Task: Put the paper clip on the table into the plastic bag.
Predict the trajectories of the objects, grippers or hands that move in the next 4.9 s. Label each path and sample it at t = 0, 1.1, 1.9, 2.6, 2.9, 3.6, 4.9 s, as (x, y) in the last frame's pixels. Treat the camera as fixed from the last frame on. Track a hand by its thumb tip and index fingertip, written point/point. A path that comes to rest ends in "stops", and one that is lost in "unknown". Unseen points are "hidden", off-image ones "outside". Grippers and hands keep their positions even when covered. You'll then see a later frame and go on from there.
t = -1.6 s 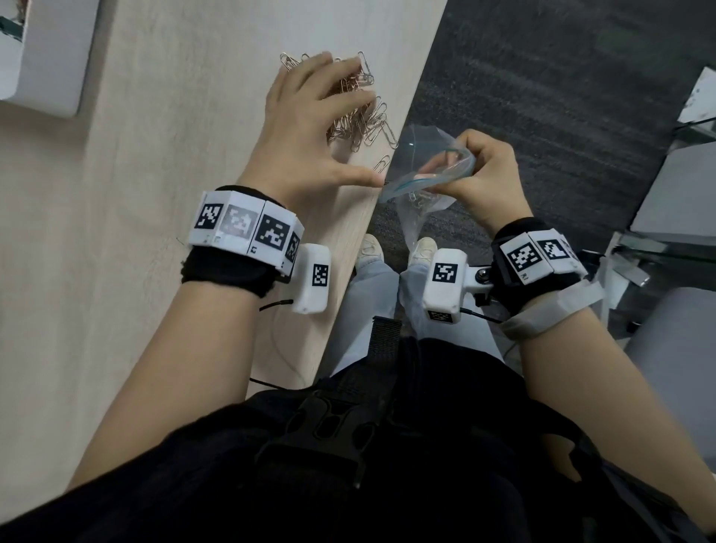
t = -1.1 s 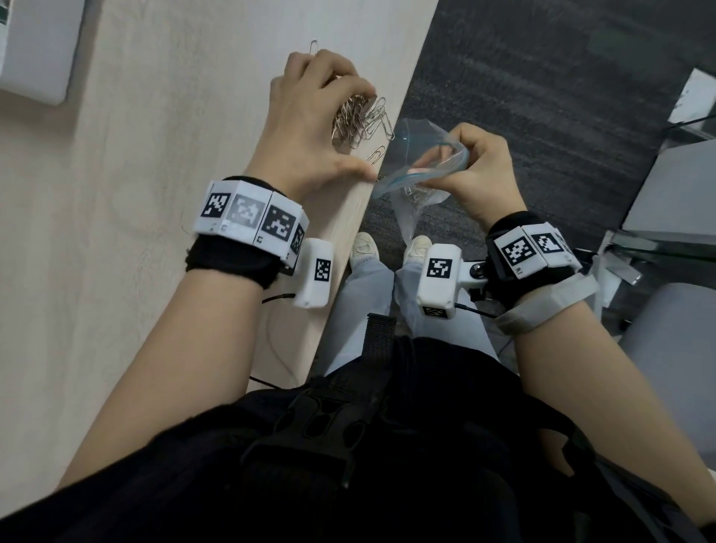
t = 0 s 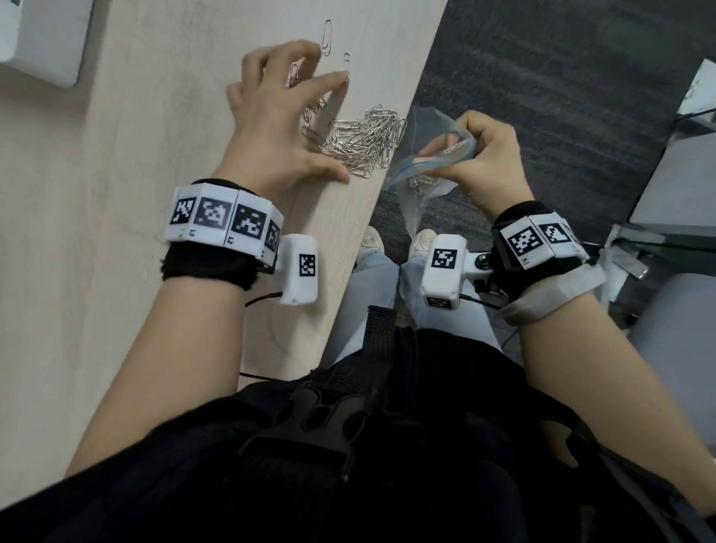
bunch of metal paper clips: (360, 137) (391, 145) (368, 150) (381, 145) (397, 151) (388, 144) (531, 204)
zip bag with blue seal: (425, 162) (424, 165) (422, 164) (420, 171) (421, 170) (420, 171) (518, 170)
left hand: (362, 181)/(347, 82) (402, 160)/(408, 133) (346, 127)/(340, 114) (384, 175)/(391, 123) (395, 167)/(406, 137) (397, 173)/(379, 126) (452, 123)/(427, 119)
right hand: (408, 164)/(443, 147) (405, 169)/(438, 150) (406, 171)/(439, 148) (402, 172)/(436, 152) (407, 174)/(438, 153) (401, 173)/(435, 153) (532, 173)/(574, 159)

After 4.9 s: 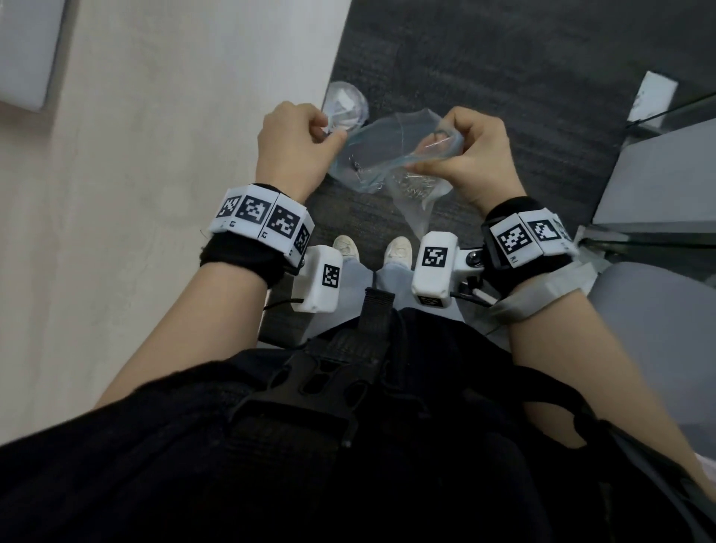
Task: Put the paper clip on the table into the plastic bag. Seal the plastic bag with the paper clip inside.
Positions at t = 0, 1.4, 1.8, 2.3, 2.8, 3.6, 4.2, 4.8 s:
bunch of metal paper clips: (416, 190) (31, 266) outside (4, 320) (10, 308) (22, 296) (7, 303) (11, 298)
zip bag with blue seal: (401, 162) outside outside outside outside outside outside outside
left hand: (346, 127)/(333, 126) outside outside outside outside outside outside outside
right hand: (398, 162)/(435, 150) outside/(39, 208) outside outside outside outside outside outside

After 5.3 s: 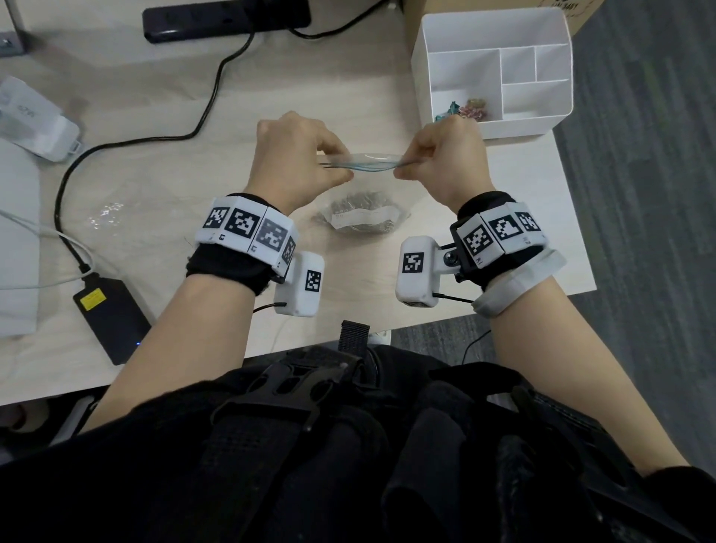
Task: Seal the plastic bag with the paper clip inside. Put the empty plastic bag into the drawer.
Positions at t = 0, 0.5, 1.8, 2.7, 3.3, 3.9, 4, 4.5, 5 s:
zip bag with blue seal: (366, 190) (369, 196) (355, 188) (356, 184) (355, 183) (422, 173) stops
empty clear plastic bag: (132, 224) (132, 224) (132, 224) (132, 224) (132, 224) (132, 224) (132, 224) (173, 244) (156, 284)
left hand: (355, 158)/(349, 155) (378, 170)/(367, 158) (345, 168)/(320, 171) (328, 153)/(320, 158) (323, 160)/(313, 167) (177, 205)/(164, 191) (164, 227)/(145, 212) (172, 258)/(166, 236) (140, 290)/(135, 266)
right hand: (394, 168)/(397, 162) (384, 180)/(389, 173) (374, 163)/(374, 159) (392, 163)/(395, 164) (412, 170)/(417, 163) (212, 173)/(218, 174) (195, 184)/(197, 186) (197, 256)/(226, 220) (203, 274)/(194, 268)

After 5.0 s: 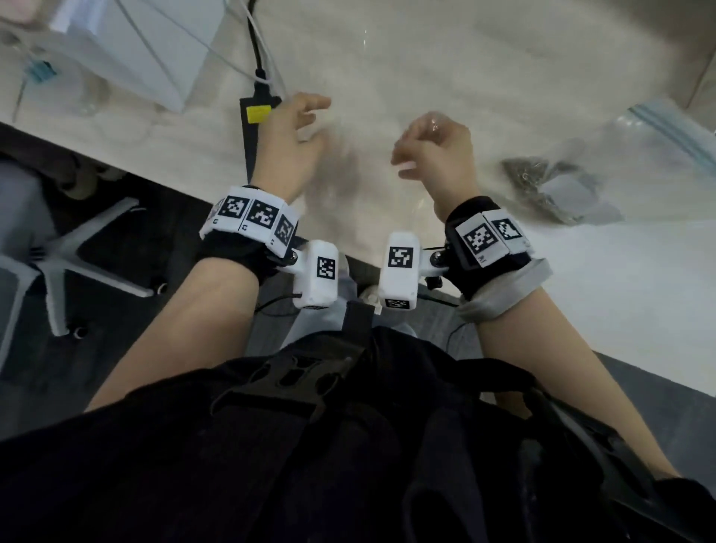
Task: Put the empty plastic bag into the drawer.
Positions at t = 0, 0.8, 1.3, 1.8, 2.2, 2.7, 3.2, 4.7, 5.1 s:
empty clear plastic bag: (375, 140) (201, 168) (206, 174) (197, 172) (203, 176) (160, 243) (115, 267) (171, 235) (145, 247)
white desk drawer: hidden (171, 196) (173, 186) (170, 184) (142, 194) (143, 233) (151, 239) (151, 239) (129, 239)
left hand: (321, 134)/(327, 104) (147, 191)/(148, 182) (137, 180)/(147, 184) (153, 178)/(153, 178) (138, 223)/(129, 226) (112, 300)/(107, 298) (99, 267)/(111, 275) (144, 244)/(132, 223) (94, 283)/(36, 283)
right hand: (401, 157)/(410, 145) (241, 183)/(231, 172) (243, 177)/(237, 170) (233, 181)/(231, 173) (242, 181)/(231, 173) (202, 226)/(183, 241) (181, 253)/(174, 255) (237, 242)/(233, 243) (209, 226)/(199, 224)

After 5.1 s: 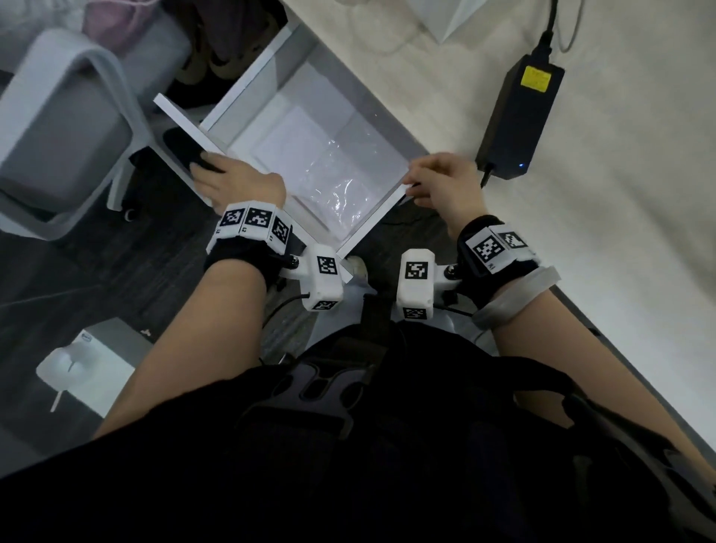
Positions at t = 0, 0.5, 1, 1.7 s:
empty clear plastic bag: (341, 168) (362, 155) hidden hidden
white desk drawer: (304, 151) (322, 136) (358, 107) (348, 85)
left hand: (259, 182)/(205, 158) (304, 157)/(294, 169) (394, 90)/(389, 113) (434, 112)/(392, 105)
right hand: (414, 173)/(411, 167) (501, 143)/(504, 133) (498, 142)/(508, 135) (540, 174)/(541, 160)

